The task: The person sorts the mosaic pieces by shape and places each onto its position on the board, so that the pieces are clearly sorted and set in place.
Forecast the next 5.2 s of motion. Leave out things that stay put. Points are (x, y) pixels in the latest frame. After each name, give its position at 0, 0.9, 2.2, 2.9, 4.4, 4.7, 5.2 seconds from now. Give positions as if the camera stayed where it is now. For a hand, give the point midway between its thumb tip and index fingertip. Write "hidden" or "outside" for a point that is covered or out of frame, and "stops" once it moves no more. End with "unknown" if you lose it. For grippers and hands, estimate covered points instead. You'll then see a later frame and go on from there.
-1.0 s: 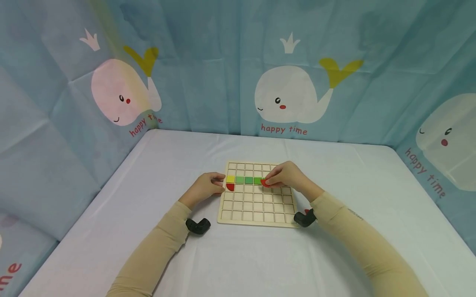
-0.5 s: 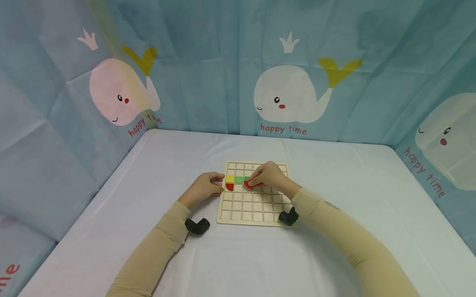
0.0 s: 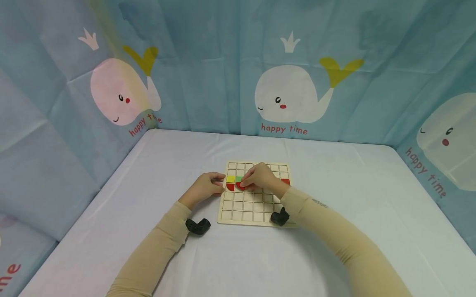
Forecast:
red quarter-circle mosaic piece: hidden hidden (321, 207) (321, 207) (312, 201) (294, 193) (267, 188)
right hand: (236, 185) (238, 188) (292, 186) (310, 198) (308, 199) (290, 191) (264, 186)

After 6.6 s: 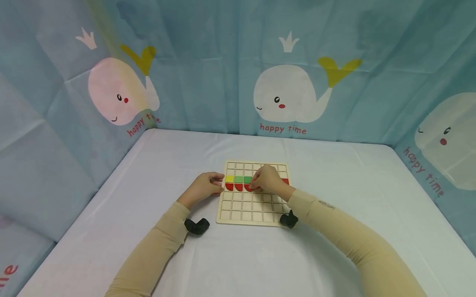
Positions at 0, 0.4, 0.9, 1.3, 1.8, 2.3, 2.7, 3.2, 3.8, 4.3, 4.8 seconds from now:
red quarter-circle mosaic piece: (309, 213) (309, 213) (309, 213) (309, 213) (309, 213) (309, 213) (311, 215) (302, 205) (283, 197) (270, 188) (258, 188)
right hand: (245, 188) (252, 183) (283, 190) (296, 200) (303, 213) (304, 216) (303, 214) (295, 206) (277, 196) (265, 188) (254, 187)

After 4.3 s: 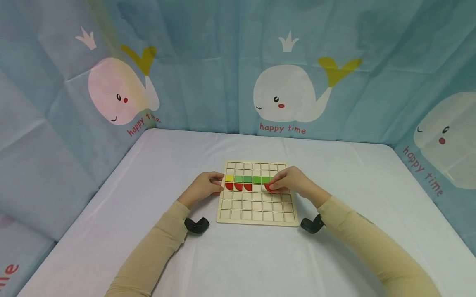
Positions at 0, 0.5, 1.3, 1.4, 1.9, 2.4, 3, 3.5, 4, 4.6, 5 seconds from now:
red quarter-circle mosaic piece: (269, 187) (258, 188) stops
green quarter-circle mosaic piece: (328, 213) (328, 213) (328, 213) (328, 213) (328, 213) (328, 213) (329, 214) (333, 218) (335, 219) (311, 201) (291, 193)
right hand: (265, 187) (254, 186) (256, 188) (257, 186) (284, 187) (310, 198) (322, 210) (329, 220) (331, 220) (308, 201) (288, 192)

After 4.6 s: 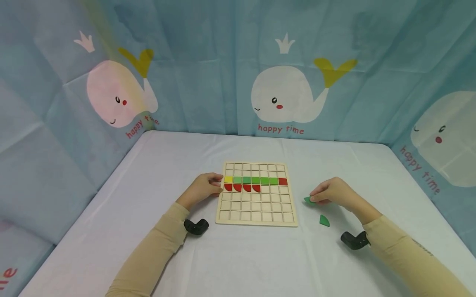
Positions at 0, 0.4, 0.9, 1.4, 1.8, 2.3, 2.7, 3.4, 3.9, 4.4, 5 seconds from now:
green quarter-circle mosaic piece: (309, 200) (289, 193) (273, 188) (266, 188) stops
green quarter-circle mosaic piece: (324, 221) (324, 221) (324, 221) (324, 221) (324, 221) (324, 221) (324, 221) (325, 222) (326, 222) (326, 223) (309, 216)
right hand: (306, 201) (287, 192) (271, 186) (262, 187) (264, 187) (268, 185) (289, 195) (315, 220) (322, 227) (321, 226) (305, 216)

